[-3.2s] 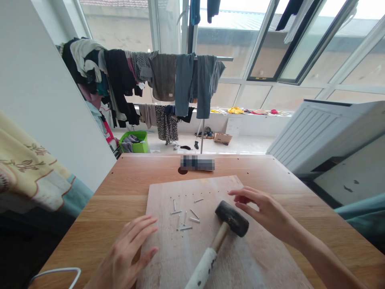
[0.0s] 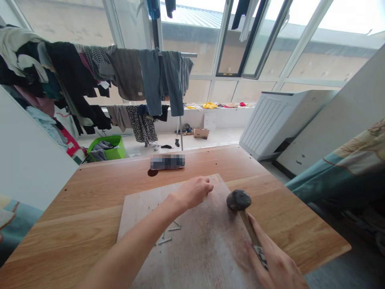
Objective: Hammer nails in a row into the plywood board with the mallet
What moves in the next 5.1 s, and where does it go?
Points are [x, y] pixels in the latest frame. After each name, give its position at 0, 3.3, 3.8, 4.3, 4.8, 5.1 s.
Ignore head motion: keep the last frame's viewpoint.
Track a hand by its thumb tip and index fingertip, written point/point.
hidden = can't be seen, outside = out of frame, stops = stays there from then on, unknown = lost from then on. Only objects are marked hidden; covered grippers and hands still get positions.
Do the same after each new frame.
rubber mallet: [249, 227] [237, 211] [232, 212] [222, 212] [222, 213] [223, 215]
steel nail: [176, 224] [199, 187] [201, 190] [201, 192] hidden hidden
steel nail: [174, 229] [174, 229] [174, 229] [174, 229] [174, 229] [182, 214]
left hand: [207, 191]/[207, 197] [198, 190]/[202, 189] [201, 191]/[203, 191] [200, 193]/[204, 188] [186, 212]/[192, 210] [180, 231]/[186, 234]
right hand: [251, 239]/[246, 214] [232, 218]/[233, 200] [229, 217]/[227, 198] [220, 219]/[217, 198] [220, 222]/[217, 202] [222, 225]/[220, 204]

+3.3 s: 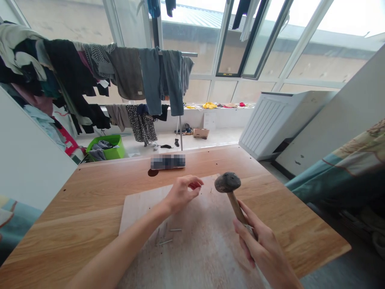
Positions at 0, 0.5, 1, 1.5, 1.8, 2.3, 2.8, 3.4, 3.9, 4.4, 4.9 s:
rubber mallet: [239, 212] [234, 212] [224, 212] [223, 214] [225, 216] [225, 215] [217, 214] [214, 215] [216, 216] [216, 215] [209, 215]
steel nail: [176, 230] [176, 230] [176, 230] [176, 230] [183, 214] [193, 192] [193, 192] hidden hidden hidden hidden
steel nail: [165, 230] [165, 230] [165, 230] [165, 230] [165, 230] [165, 230] [165, 230] [165, 230] [175, 209] [183, 193] [184, 195]
left hand: [199, 191]/[204, 189] [202, 191]/[204, 191] [201, 193]/[205, 188] [187, 213]/[193, 211] [181, 232]/[187, 235] [193, 194]/[196, 195] [192, 195]/[197, 189] [174, 210]/[179, 212] [172, 224]/[176, 228] [182, 196]/[187, 195] [182, 198]/[188, 195]
right hand: [234, 218]/[234, 200] [231, 217]/[228, 199] [222, 219]/[218, 198] [222, 222]/[219, 202] [223, 225]/[221, 205] [221, 221]/[218, 205] [213, 222]/[211, 202] [211, 225]/[209, 205] [213, 223]/[211, 205] [214, 223]/[210, 206] [208, 223]/[206, 206]

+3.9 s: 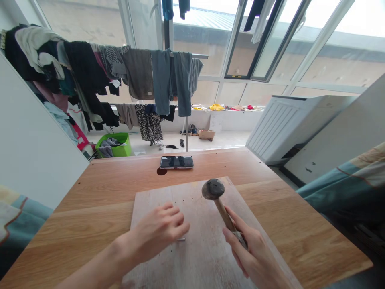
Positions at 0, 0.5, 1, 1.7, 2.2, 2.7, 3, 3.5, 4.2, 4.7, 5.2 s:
rubber mallet: [226, 218] [227, 217] [220, 216] [215, 218] [218, 217] [218, 216] [215, 215] [212, 215] [204, 221] [206, 223] [217, 218]
steel nail: [185, 209] [193, 193] [193, 195] stops
steel nail: [181, 239] [181, 239] [181, 239] [181, 239] [180, 215] [179, 198] [179, 197] [182, 198] stops
steel nail: hidden hidden hidden hidden hidden [165, 222] [165, 222] [165, 222] [165, 222] [165, 222] [169, 212]
left hand: [182, 223]/[186, 227] [191, 196]/[196, 195] [191, 197]/[197, 195] [186, 209]/[191, 204] [183, 229]/[187, 233] [183, 196]/[185, 198] [183, 196]/[184, 199] [181, 199]/[188, 196] [179, 201]/[189, 189] [160, 226]/[164, 225] [159, 220]/[163, 226]
right hand: [224, 225]/[220, 207] [225, 225]/[220, 208] [218, 225]/[215, 207] [213, 227]/[211, 207] [216, 225]/[213, 207] [216, 224]/[213, 207] [214, 224]/[210, 206] [210, 225]/[208, 206] [202, 232]/[201, 210] [206, 233]/[203, 211] [216, 226]/[211, 207]

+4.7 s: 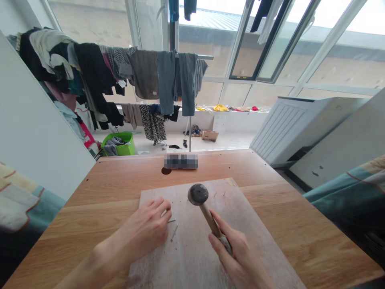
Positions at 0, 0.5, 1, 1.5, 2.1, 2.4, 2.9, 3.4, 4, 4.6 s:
rubber mallet: [211, 222] [222, 218] [223, 217] [222, 217] [204, 216] [202, 218] [202, 218] [200, 221] [200, 221] [203, 219]
steel nail: [171, 221] [174, 210] [177, 201] [180, 200] stops
steel nail: hidden hidden hidden hidden hidden hidden hidden hidden [166, 214] [168, 200]
left hand: [165, 223]/[169, 223] [164, 218]/[168, 224] [174, 202]/[177, 208] [179, 199]/[185, 201] [179, 201]/[185, 195] [178, 201]/[181, 200] [178, 201]/[182, 198] [176, 202]/[181, 199] [161, 216]/[165, 218] [164, 200]/[166, 207]
right hand: [211, 232]/[208, 211] [221, 226]/[215, 207] [222, 225]/[216, 207] [221, 225]/[215, 206] [204, 223]/[197, 203] [202, 227]/[196, 204] [203, 229]/[197, 205] [199, 230]/[193, 210] [199, 230]/[194, 209] [202, 226]/[197, 206]

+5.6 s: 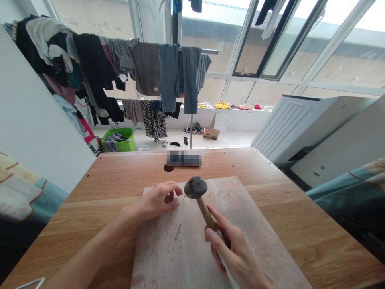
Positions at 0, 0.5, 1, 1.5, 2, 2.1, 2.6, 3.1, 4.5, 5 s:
rubber mallet: [208, 218] [200, 222] [198, 225] [199, 223] [212, 214] [213, 214] [208, 216] [187, 223] [225, 228] [225, 228]
plywood board: [209, 237] [209, 237] [209, 237] [209, 237] [209, 237] [209, 237] [209, 237] [209, 237] [209, 237] [247, 238]
steel nail: [178, 231] [178, 231] [178, 231] [178, 231] [172, 215] [170, 212] [165, 199] [165, 200] stops
left hand: [177, 202]/[180, 199] [175, 200]/[177, 198] [175, 200]/[181, 193] [172, 204]/[172, 198] [185, 242]/[190, 239] [178, 225]/[187, 227] [164, 199]/[169, 199] [163, 202]/[165, 201] [145, 229]/[149, 210] [192, 287]/[198, 256]
right hand: [207, 226]/[200, 205] [203, 233]/[193, 209] [199, 235]/[191, 212] [200, 233]/[192, 211] [211, 218]/[206, 200] [212, 217]/[208, 199] [208, 221]/[202, 202] [185, 232]/[180, 208] unknown

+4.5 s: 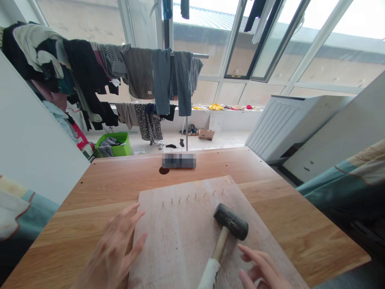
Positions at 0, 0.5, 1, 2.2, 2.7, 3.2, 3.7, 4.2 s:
plywood board: [205, 237] [240, 234] [279, 228] [207, 227] stops
steel nail: [179, 199] [179, 199] [179, 199] [179, 199] [183, 187] hidden hidden hidden
left hand: [141, 233]/[145, 213] [189, 286]/[193, 255] [234, 240]/[232, 224] [171, 187]/[172, 185] [182, 186]/[184, 184] [192, 186]/[194, 184] [191, 187]/[192, 189] [149, 234]/[157, 224]

